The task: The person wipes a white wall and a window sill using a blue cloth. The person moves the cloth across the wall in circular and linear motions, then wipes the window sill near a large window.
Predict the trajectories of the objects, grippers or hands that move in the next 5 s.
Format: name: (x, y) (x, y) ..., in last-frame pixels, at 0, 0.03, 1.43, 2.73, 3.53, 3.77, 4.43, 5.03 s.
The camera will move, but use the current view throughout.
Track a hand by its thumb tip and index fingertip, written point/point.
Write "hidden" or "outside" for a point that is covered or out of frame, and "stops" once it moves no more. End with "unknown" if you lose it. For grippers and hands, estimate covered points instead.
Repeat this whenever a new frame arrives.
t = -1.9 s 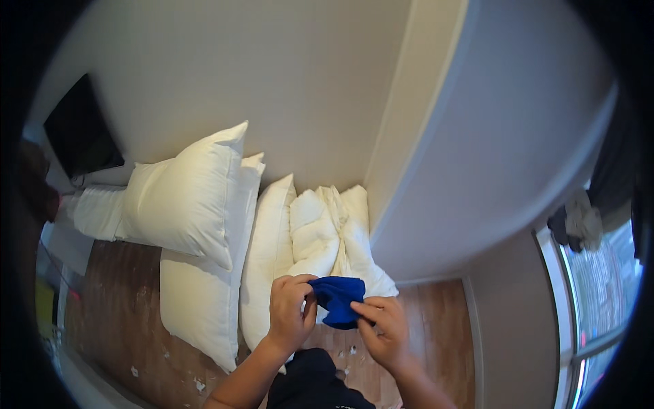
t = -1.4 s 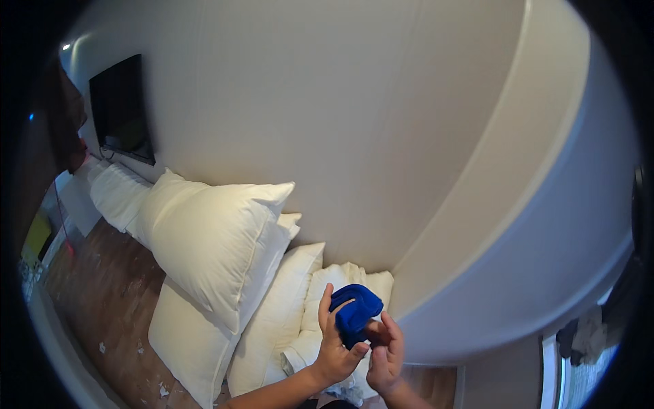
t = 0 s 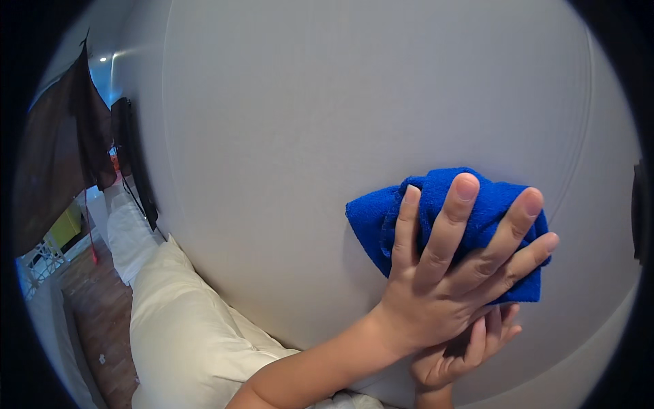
blue cloth: (460, 227) (459, 224) (321, 215) (326, 282) (360, 316) (309, 288) (378, 342) (375, 327)
left hand: (516, 273)/(549, 221) (515, 268)/(546, 214) (384, 244)/(327, 188) (373, 305)/(349, 272) (399, 333)/(386, 307) (352, 306)/(318, 275) (415, 352)/(412, 336) (412, 344)/(404, 323)
right hand: (435, 328)/(480, 318) (436, 328)/(477, 316) (437, 361)/(456, 329) (424, 375)/(448, 330) (422, 367)/(441, 330) (423, 367)/(441, 331) (418, 391)/(448, 350) (408, 398)/(439, 368)

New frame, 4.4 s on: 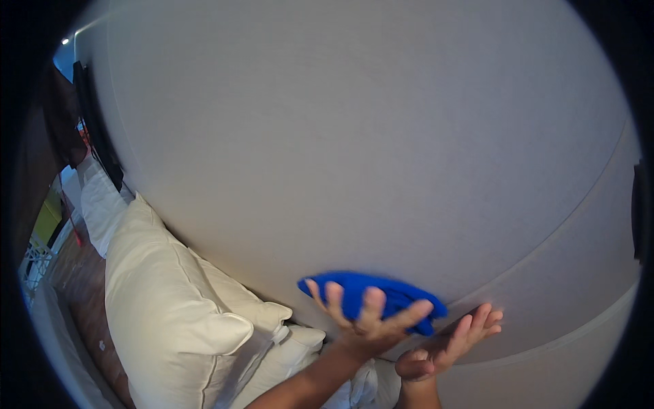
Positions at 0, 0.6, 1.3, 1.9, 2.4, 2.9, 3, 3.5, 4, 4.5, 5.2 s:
blue cloth: (374, 299) (370, 280) (318, 289) (250, 245) (234, 164) (265, 251) (274, 262) (298, 284) (316, 296) (293, 295) (349, 269)
left hand: (420, 310)/(419, 292) (418, 302)/(411, 275) (363, 304)/(344, 285) (298, 258)/(258, 230) (288, 183)/(249, 130) (301, 259)/(257, 231) (310, 272)/(266, 244) (327, 294)/(291, 271) (346, 311)/(311, 288) (318, 303)/(284, 285) (385, 295)/(357, 254)
right hand: (428, 367)/(467, 313) (415, 374)/(457, 338) (419, 333)/(424, 305) (364, 329)/(368, 304) (343, 327)/(350, 293) (346, 334)/(351, 291) (344, 337)/(350, 291) (345, 338)/(349, 307) (382, 351)/(402, 320) (380, 354)/(407, 323) (419, 358)/(453, 325)

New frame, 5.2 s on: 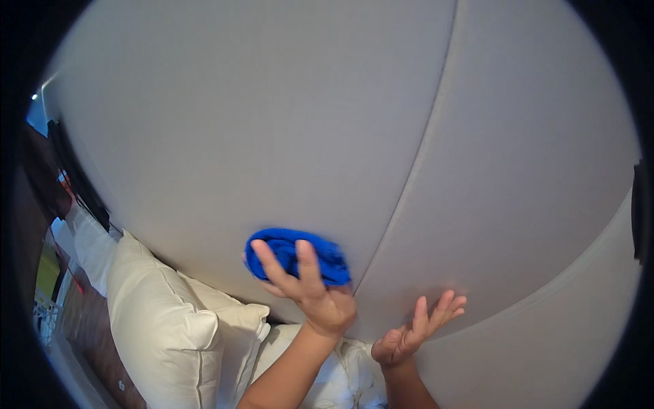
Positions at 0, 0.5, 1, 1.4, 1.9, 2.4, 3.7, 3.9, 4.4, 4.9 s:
blue cloth: (297, 257) (471, 267) (467, 257) (479, 144) (487, 81) (459, 121) (377, 211) (438, 205) (419, 185) (354, 243)
left hand: (339, 277)/(300, 241) (390, 360)/(396, 273) (395, 308)/(357, 204) (393, 310)/(346, 209) (372, 320)/(318, 219) (363, 267)/(326, 212) (328, 294)/(298, 224) (316, 285)/(291, 227) unknown
right hand: (395, 336)/(422, 298) (393, 286)/(439, 247) (420, 269)/(456, 230) (396, 178)/(443, 103) (422, 133)/(457, 38) (358, 166)/(436, 78) (311, 231)/(356, 184) (354, 224)/(428, 174) (343, 206)/(413, 149) (306, 262)/(327, 221)

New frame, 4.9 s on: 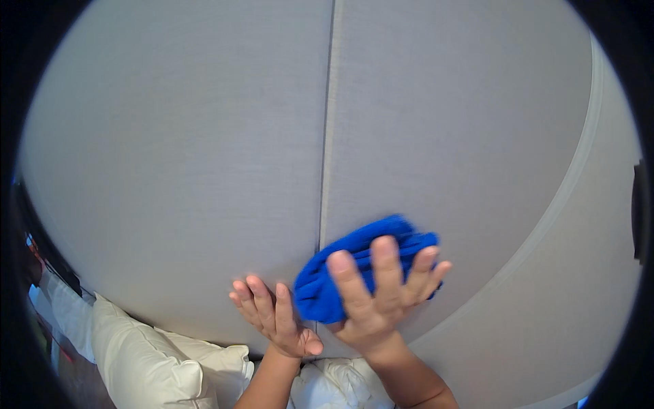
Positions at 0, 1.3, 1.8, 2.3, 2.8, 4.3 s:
blue cloth: (366, 269) (463, 296) (410, 316) (364, 325) (362, 327) (388, 335)
left hand: (320, 348)/(275, 283) (334, 338)/(298, 303) (315, 337)/(284, 320) (318, 345)/(292, 321) (323, 354)/(291, 325) (315, 355)/(282, 326)
right hand: (319, 300)/(332, 253) (419, 303)/(480, 276) (371, 324)/(417, 303) (328, 338)/(350, 314) (324, 339)/(349, 317) (353, 340)/(380, 328)

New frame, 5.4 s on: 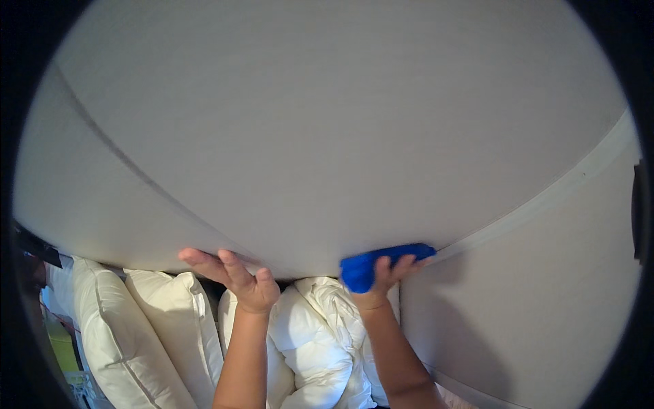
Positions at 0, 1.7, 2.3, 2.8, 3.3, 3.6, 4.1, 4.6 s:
blue cloth: (380, 264) (278, 192) hidden hidden hidden hidden hidden hidden
left hand: (264, 276)/(218, 249) (247, 329)/(179, 217) unknown
right hand: (335, 267)/(367, 257) (225, 211)/(199, 176) unknown

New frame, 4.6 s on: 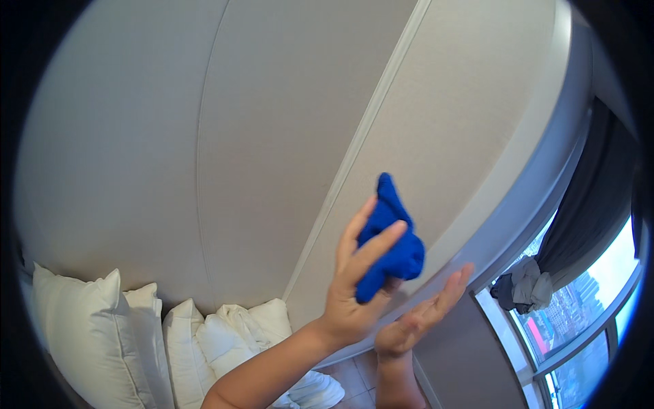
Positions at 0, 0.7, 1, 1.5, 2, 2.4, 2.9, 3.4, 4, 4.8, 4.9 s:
blue cloth: (389, 241) (408, 171) (420, 207) (372, 153) (410, 145) (369, 179) (359, 201) (358, 201) (346, 213) (347, 267) (353, 279)
left hand: (400, 275)/(406, 228) (435, 216)/(431, 152) (433, 271)/(454, 219) (391, 189)/(391, 138) (434, 192)/(440, 135) (394, 218)/(384, 163) (384, 245)/(374, 188) (380, 239)/(372, 188) (367, 248)/(356, 201) (368, 304)/(363, 262) (375, 318)/(373, 280)
right hand: (412, 330)/(457, 271) (409, 301)/(403, 280) (404, 305)/(422, 272) (337, 293)/(362, 243) (385, 271)/(401, 222) (373, 301)/(386, 248) (365, 335)/(363, 303) (382, 320)/(369, 304) (376, 290)/(389, 261) (338, 338)/(348, 326) (337, 343)/(346, 329)

